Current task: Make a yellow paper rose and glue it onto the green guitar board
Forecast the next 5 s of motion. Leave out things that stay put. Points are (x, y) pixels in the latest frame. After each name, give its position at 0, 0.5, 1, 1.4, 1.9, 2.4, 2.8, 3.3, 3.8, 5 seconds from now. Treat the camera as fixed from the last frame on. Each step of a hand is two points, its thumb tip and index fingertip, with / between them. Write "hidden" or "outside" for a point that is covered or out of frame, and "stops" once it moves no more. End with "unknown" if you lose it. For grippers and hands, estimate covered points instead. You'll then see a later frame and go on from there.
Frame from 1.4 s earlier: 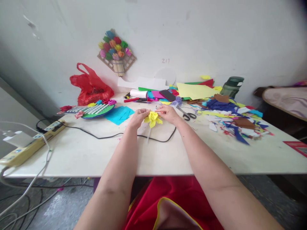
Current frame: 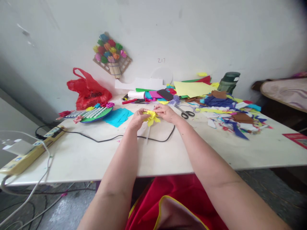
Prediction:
yellow paper flower: (152, 118) (150, 117) (152, 116) (152, 117) (151, 117) (151, 117) (150, 115) (148, 113) (148, 112) (146, 110)
thin wooden stick: hidden hidden hidden hidden hidden (158, 109) (160, 107) (176, 117) (190, 126) hidden
right hand: (156, 114)/(151, 113) (155, 114)/(150, 113) (158, 112)/(151, 112) (158, 112)/(152, 112) (158, 112)/(153, 112) (157, 112)/(153, 112) (161, 111)/(158, 110) unknown

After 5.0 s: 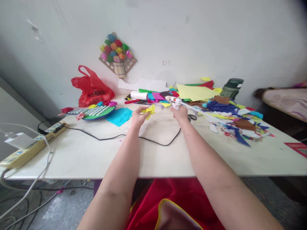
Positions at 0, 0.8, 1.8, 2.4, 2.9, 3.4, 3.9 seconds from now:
yellow paper flower: (149, 111) (156, 116) (148, 111) stops
left hand: (150, 112)/(149, 109) (156, 117)/(155, 113) (149, 113)/(147, 109) stops

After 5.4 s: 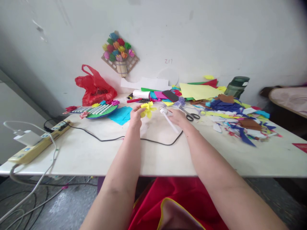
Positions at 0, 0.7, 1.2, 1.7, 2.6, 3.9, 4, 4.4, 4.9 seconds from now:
yellow paper flower: (148, 109) (156, 115) (156, 115) (156, 115) (154, 112) (157, 120) (157, 118) (158, 114) (156, 115)
left hand: (146, 108)/(144, 106) (153, 113)/(153, 110) (153, 114)/(153, 110) (153, 113)/(153, 110) (149, 109)/(148, 109) (153, 109)/(155, 112) (151, 108)/(154, 109) (154, 112)/(155, 109) (151, 111)/(152, 111)
right hand: (168, 116)/(167, 113) (165, 119)/(162, 113) (165, 119)/(162, 114) (161, 114)/(160, 117) (158, 115)/(160, 115) (160, 112)/(162, 113) (161, 110)/(163, 112) (163, 106)/(165, 108) (162, 109)/(163, 110)

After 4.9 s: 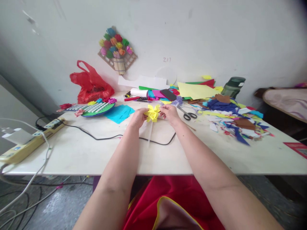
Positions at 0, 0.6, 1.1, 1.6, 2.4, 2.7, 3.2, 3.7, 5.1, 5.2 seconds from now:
yellow paper flower: (153, 114) (152, 115) (152, 118) (152, 118) (151, 117) (151, 117) (152, 119) (152, 121) stops
thin wooden stick: (190, 127) (190, 127) (190, 127) (190, 127) (178, 114) (175, 110) (164, 106) (159, 109) (156, 112) (156, 112)
left hand: (148, 109)/(150, 110) (148, 107)/(150, 110) (151, 110)/(151, 113) (152, 111)/(150, 113) (151, 110)/(150, 112) (151, 110)/(150, 112) (152, 112)/(150, 113) (154, 114)/(153, 115) stops
right hand: (159, 108)/(160, 109) (159, 109)/(160, 110) (157, 111)/(159, 112) (162, 108)/(162, 110) (174, 118)/(176, 114) (178, 116)/(175, 113) (165, 108)/(163, 108) (159, 111)/(156, 109) (158, 115)/(153, 113) (158, 115)/(153, 113)

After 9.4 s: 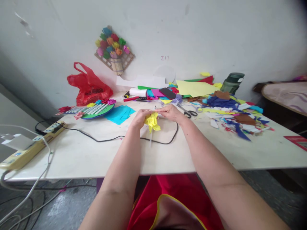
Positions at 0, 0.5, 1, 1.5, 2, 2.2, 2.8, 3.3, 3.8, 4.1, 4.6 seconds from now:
right hand: (158, 114)/(154, 113) (157, 111)/(155, 115) (157, 112)/(155, 112) (158, 112)/(161, 116) (158, 112)/(156, 112) (158, 112)/(156, 112) (159, 113)/(158, 114) stops

